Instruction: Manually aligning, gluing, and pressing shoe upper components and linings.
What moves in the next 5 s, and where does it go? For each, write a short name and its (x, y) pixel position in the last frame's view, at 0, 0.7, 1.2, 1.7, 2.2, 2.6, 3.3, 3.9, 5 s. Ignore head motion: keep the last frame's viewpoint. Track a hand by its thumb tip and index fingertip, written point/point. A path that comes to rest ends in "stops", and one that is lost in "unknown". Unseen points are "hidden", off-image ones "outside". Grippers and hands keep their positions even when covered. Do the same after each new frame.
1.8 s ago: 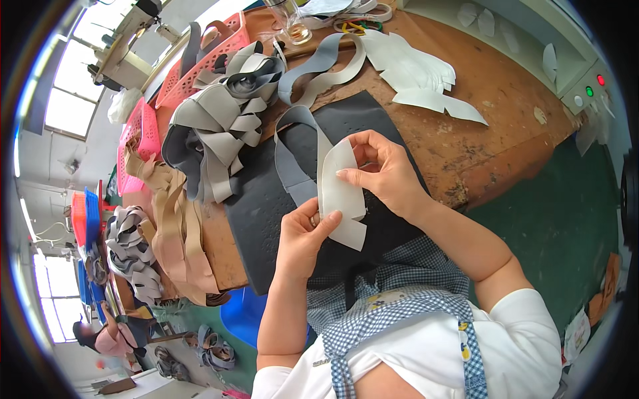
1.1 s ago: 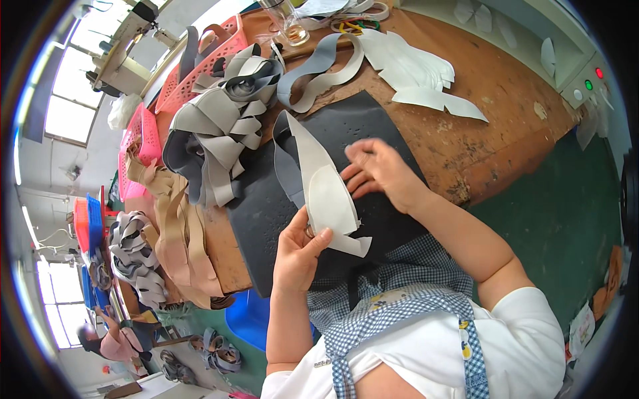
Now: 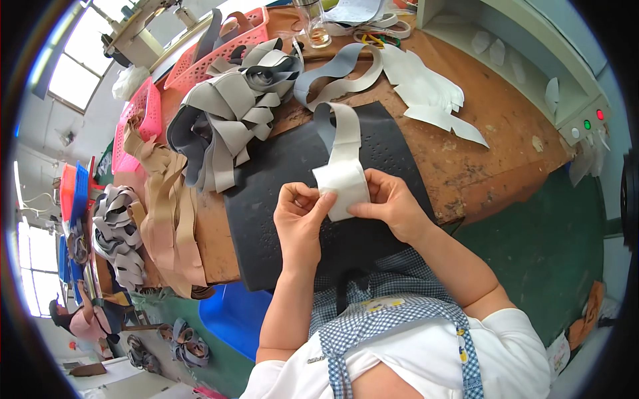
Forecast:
grey-blue leather shoe upper loop: (345, 140) (332, 153) (344, 153) (351, 156) (356, 162) (367, 165) (306, 171) (294, 155) (295, 162)
white reinforcement piece: (341, 188) (344, 199) (351, 200) (348, 205) (351, 219) (365, 225) (351, 204) (331, 182) (325, 192)
left hand: (334, 197)/(313, 194) (355, 222)/(350, 219) (353, 199)/(332, 174) (352, 202)/(330, 175) (349, 203)/(339, 193) (367, 217)/(355, 201) (339, 188)/(345, 187) (337, 190)/(343, 179) (311, 192)/(312, 180)
right hand: (352, 202)/(346, 183) (344, 183)/(334, 189) (351, 238)/(345, 208) (356, 223)/(344, 221) (359, 237)/(347, 228) (365, 238)/(354, 221) (364, 220)/(369, 222) (349, 164)/(363, 186) (335, 185)/(338, 195)

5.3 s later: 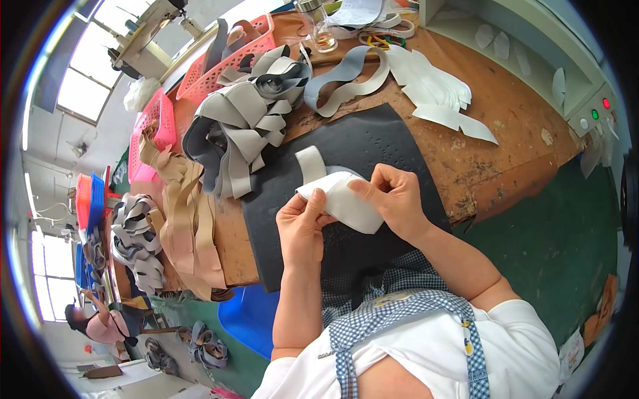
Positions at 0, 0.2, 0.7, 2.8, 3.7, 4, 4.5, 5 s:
grey-blue leather shoe upper loop: (313, 169) (316, 167) (317, 168) (304, 170) (316, 185) stops
white reinforcement piece: (345, 199) (345, 200) (360, 198) hidden hidden hidden hidden hidden
tan lining strip: hidden hidden hidden hidden (207, 236) (203, 235) (267, 251) (492, 199)
tan lining strip: hidden hidden hidden hidden hidden hidden (237, 268) (195, 245)
left hand: (319, 192)/(324, 185) (311, 185)/(323, 181) (357, 204)/(350, 188) (283, 245)/(273, 216) (222, 262)/(216, 264) (225, 258)/(218, 250) (219, 259)/(213, 251) (160, 208)/(161, 213)
right hand: (353, 183)/(372, 198) (354, 180)/(375, 197) (364, 159)/(356, 178) (340, 111)/(333, 106) (396, 146)/(387, 140) (295, 257)/(285, 255) (268, 241)/(264, 245) (525, 211)/(493, 194)

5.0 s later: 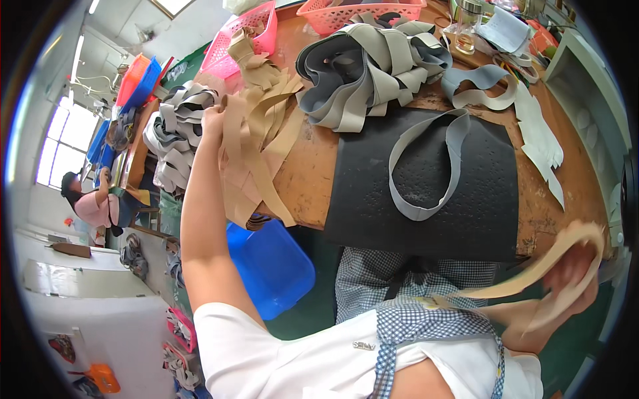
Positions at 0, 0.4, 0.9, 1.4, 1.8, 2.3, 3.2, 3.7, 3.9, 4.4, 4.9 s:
grey-blue leather shoe upper loop: (429, 165) (429, 165) (429, 165) (429, 165) (429, 165) (443, 169) (469, 212) (470, 213) (470, 212) (470, 207) (472, 216)
tan lining strip: (569, 244) (530, 202) (556, 226) (517, 212) (529, 215) (476, 213) (462, 197) (462, 196) (461, 196) (457, 196) (477, 192)
tan lining strip: (250, 160) (300, 155) stops
left hand: (231, 106)/(229, 112) (316, 108)/(321, 82) (485, 210)/(487, 206) (511, 207)/(508, 208) (473, 200)/(479, 168) (441, 193)/(447, 177) (457, 225)/(454, 208) (456, 222)/(460, 206) (454, 223)/(454, 208) (445, 223)/(443, 215) (456, 235)/(455, 227)
right hand: (584, 264)/(572, 241) (552, 193)/(546, 181) (574, 208)/(565, 196) (535, 205)/(519, 212) (542, 229)/(527, 227) (462, 218)/(452, 212) (474, 222)/(463, 201) (475, 222)/(463, 201) (474, 223)/(463, 200) (484, 219)/(481, 195) (483, 213)/(477, 191)

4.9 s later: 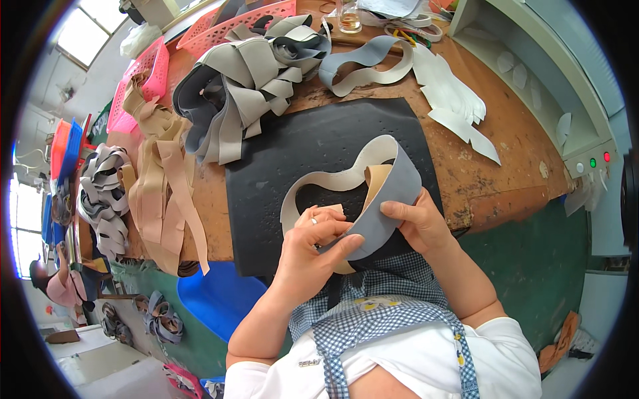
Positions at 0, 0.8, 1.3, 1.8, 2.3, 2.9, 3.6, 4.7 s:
grey-blue leather shoe upper loop: (381, 207) (377, 207) (373, 210) (366, 218) (364, 221) (367, 222) (367, 222) (340, 186)
tan lining strip: (371, 186) (373, 188) (366, 188) (354, 201) (354, 188) (355, 189) (354, 192) (328, 291)
left hand: (357, 240)/(355, 231) (349, 236)/(346, 223) (351, 235)/(348, 231) (358, 231)/(354, 227) (358, 235)/(358, 225) (357, 224)/(357, 228) (360, 235)/(359, 236) (341, 208)/(337, 204)
right hand: (384, 207)/(375, 182) (385, 201)/(381, 182) (382, 201)/(377, 176) (372, 210)/(362, 186) (373, 195)/(365, 180) (371, 205)/(372, 188) (368, 195)/(367, 186) (361, 170)/(360, 159)

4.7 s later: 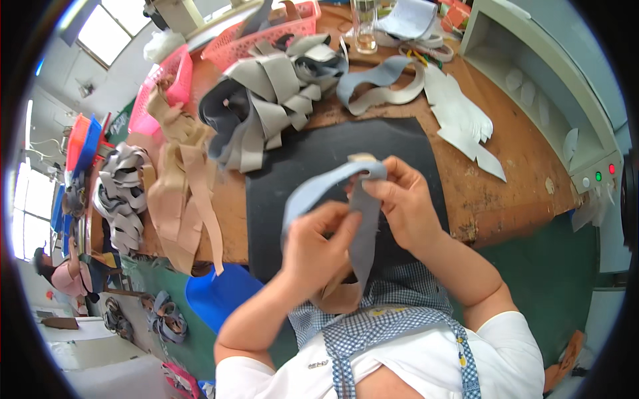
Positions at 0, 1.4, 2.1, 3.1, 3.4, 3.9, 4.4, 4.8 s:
grey-blue leather shoe upper loop: (354, 195) (376, 173) (366, 169) (343, 160) (364, 211) (379, 218) (369, 221) (356, 220)
tan lining strip: (337, 291) (316, 195) (312, 193) (352, 171) (415, 211) (422, 214) (418, 221) (415, 219)
left hand: (354, 216)/(351, 212) (367, 227)/(372, 227) (370, 222)/(374, 222) (299, 207)/(312, 198) (348, 242)/(360, 214) (375, 238)/(386, 230) (385, 241)/(382, 225) (373, 242)/(368, 225)
right hand: (373, 182)/(373, 173) (382, 214)/(380, 200) (385, 200)/(388, 198) (324, 212)/(332, 204) (399, 257)/(407, 251) (407, 269)/(417, 257) (397, 267)/(406, 259) (394, 259)/(406, 253)

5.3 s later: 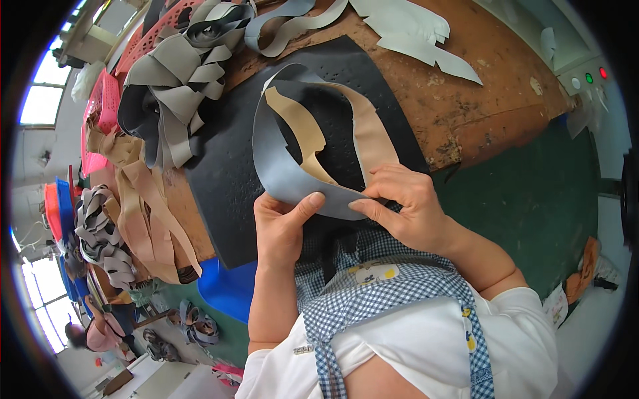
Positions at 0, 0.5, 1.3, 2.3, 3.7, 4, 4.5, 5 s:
grey-blue leather shoe upper loop: (290, 175) (299, 179) (303, 172) (309, 178) (300, 177) (300, 177) (304, 173) (306, 172)
tan lining strip: (371, 150) (380, 147) (376, 145) (375, 144) (372, 141) (372, 141) (375, 138) (377, 138)
left hand: (320, 197)/(311, 183) (333, 195)/(324, 185) (317, 189)/(312, 179) (322, 192)/(318, 180) (312, 188)/(310, 177) (316, 186)/(313, 176) (317, 183)/(312, 171) (311, 181)/(307, 169)
right hand: (357, 207)/(368, 204) (353, 201)/(362, 195) (350, 201)/(358, 202) (343, 199)/(348, 200) (331, 197)/(335, 198) (330, 195)/(336, 193) (330, 191)/(333, 187) (330, 190)/(338, 190)

